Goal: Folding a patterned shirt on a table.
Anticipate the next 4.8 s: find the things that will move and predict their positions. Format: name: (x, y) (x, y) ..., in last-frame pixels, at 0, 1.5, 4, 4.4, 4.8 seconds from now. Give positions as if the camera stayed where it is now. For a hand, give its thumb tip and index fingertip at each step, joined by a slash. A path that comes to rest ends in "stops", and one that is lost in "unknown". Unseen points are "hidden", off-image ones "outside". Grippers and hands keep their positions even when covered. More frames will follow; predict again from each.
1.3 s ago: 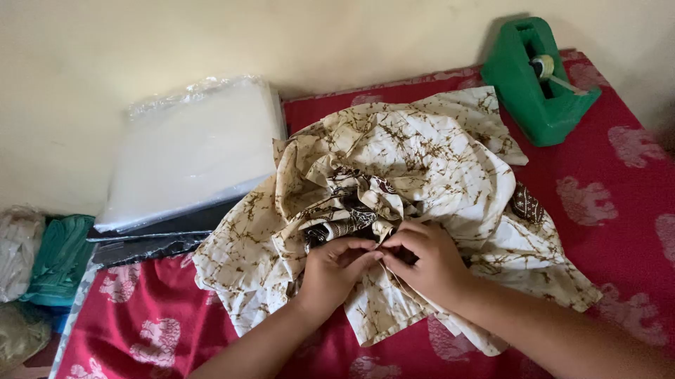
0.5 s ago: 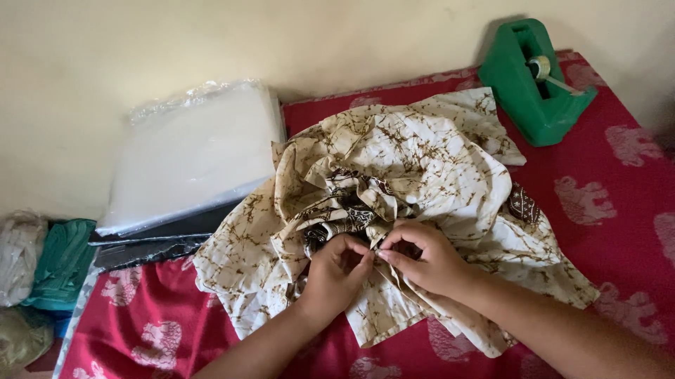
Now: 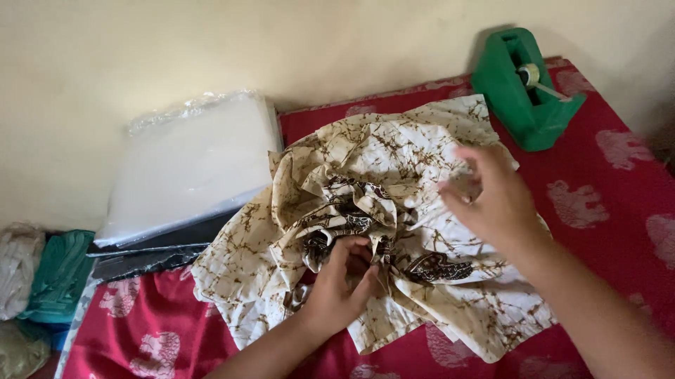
cream and brown batik shirt: (378, 223) (381, 217) (515, 38) (361, 198) (368, 204)
left hand: (373, 269)/(367, 243) (298, 211)/(292, 192) unknown
right hand: (445, 190)/(460, 149) (449, 182)/(462, 164) (450, 123)/(453, 98) (417, 252)/(394, 223) (449, 235)/(447, 190)

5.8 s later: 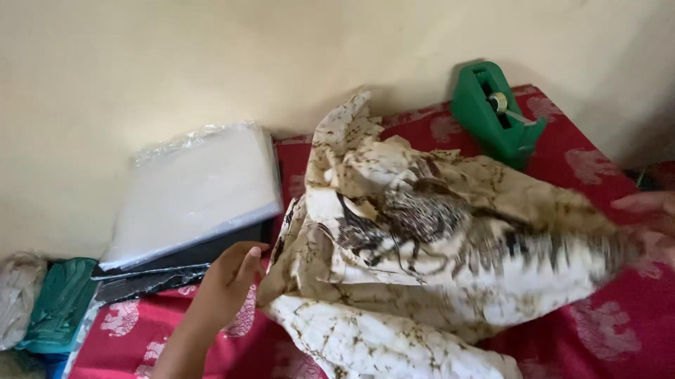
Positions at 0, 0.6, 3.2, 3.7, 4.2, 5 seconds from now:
cream and brown batik shirt: (417, 237) (405, 241) (373, 232) (369, 236) (368, 243) (362, 236)
left hand: (256, 255)/(264, 251) (291, 256)/(284, 253) unknown
right hand: (633, 246)/(619, 207) (503, 202)/(502, 187) (553, 232)/(546, 232) (555, 281)/(558, 255) (597, 266)/(588, 254) (620, 225)/(602, 225)

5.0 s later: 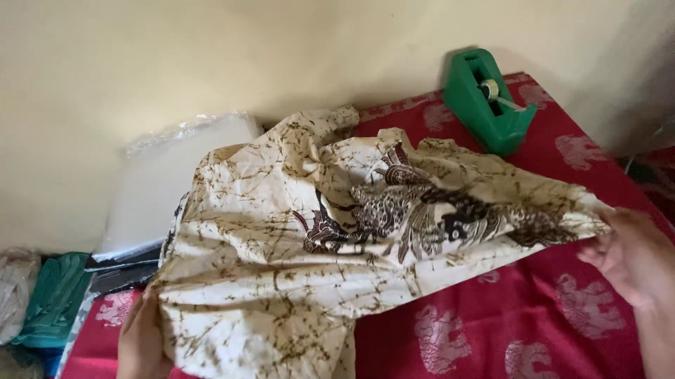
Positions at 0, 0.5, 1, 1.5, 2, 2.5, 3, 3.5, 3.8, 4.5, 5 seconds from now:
cream and brown batik shirt: (359, 232) (373, 247) (374, 239) (370, 242) (373, 243) (372, 243) (372, 240) (373, 238) stops
green tape dispenser: (485, 102) (485, 102) (482, 102) (494, 100) (543, 105) (539, 95) stops
left hand: (147, 296)/(165, 284) (176, 309)/(162, 312) (275, 219)/(249, 198) (278, 226)/(252, 205) (277, 225)/(254, 204) (278, 224)/(253, 202) (277, 226)/(255, 202) (279, 224)/(255, 202) (279, 223)/(255, 202) (279, 224)/(255, 204) (275, 228)/(253, 203)
right hand: (612, 211)/(594, 211) (610, 228)/(627, 207) (495, 139)/(522, 119) (511, 134)/(530, 118) (559, 138)/(591, 130) (559, 107)/(566, 92) (485, 156)/(482, 156) (460, 150)/(452, 123) (438, 145)/(431, 141) (479, 122)/(502, 102) (500, 213)/(513, 208)

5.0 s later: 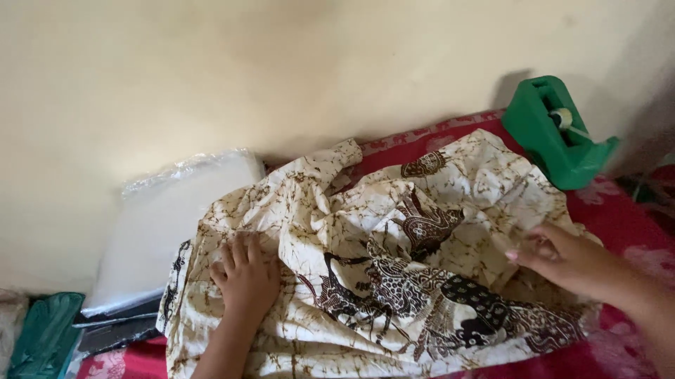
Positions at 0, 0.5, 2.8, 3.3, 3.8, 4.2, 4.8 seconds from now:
cream and brown batik shirt: (380, 268) (384, 276) (382, 281) (388, 284) (396, 289) (399, 291) (391, 285)
right hand: (513, 257)/(526, 249) (540, 360)/(529, 352) (595, 375)/(591, 358) unknown

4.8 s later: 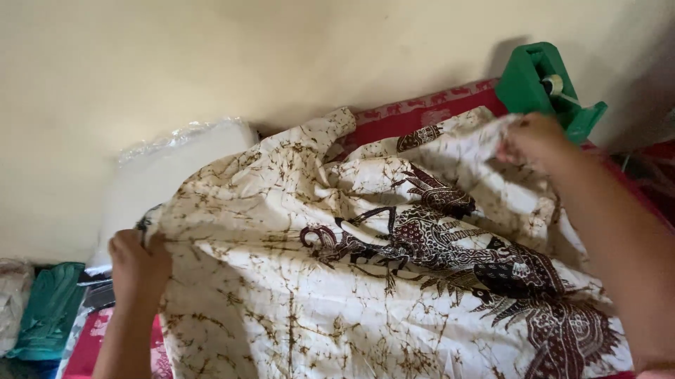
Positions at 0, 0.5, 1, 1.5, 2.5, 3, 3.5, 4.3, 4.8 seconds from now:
cream and brown batik shirt: (380, 258) (372, 242) (378, 242) (390, 245) hidden hidden (380, 239) (376, 200) (376, 199)
left hand: (157, 235)/(145, 242) (156, 261)/(105, 242) (389, 302)/(385, 262) (400, 351)/(409, 334) unknown
right hand: (510, 129)/(506, 139) (506, 125)/(523, 100) (503, 176)/(495, 157) (521, 121)/(532, 84) unknown

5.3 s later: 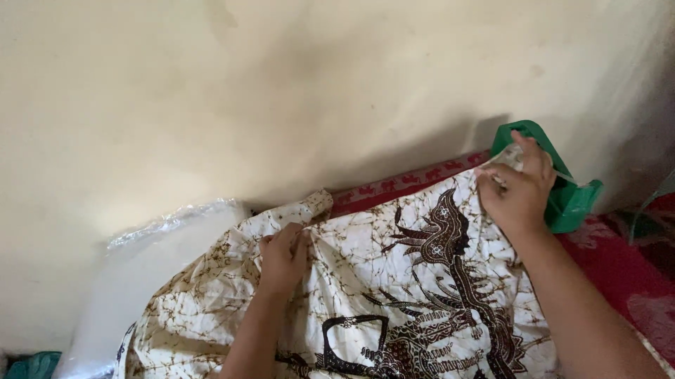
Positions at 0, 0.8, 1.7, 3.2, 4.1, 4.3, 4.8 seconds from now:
cream and brown batik shirt: (374, 311) (372, 311) (368, 315) (372, 318) (363, 320) (360, 322) (362, 326)
left hand: (305, 234)/(306, 236) (308, 238)/(302, 236) (306, 241)/(301, 243) (304, 242)/(298, 242) (400, 298)/(403, 272) stops
right hand: (483, 169)/(486, 174) (484, 185)/(492, 183) (487, 206)/(515, 179) (520, 216)/(531, 216) (423, 270)/(408, 263) (477, 208)/(468, 197) (508, 200)/(498, 198)

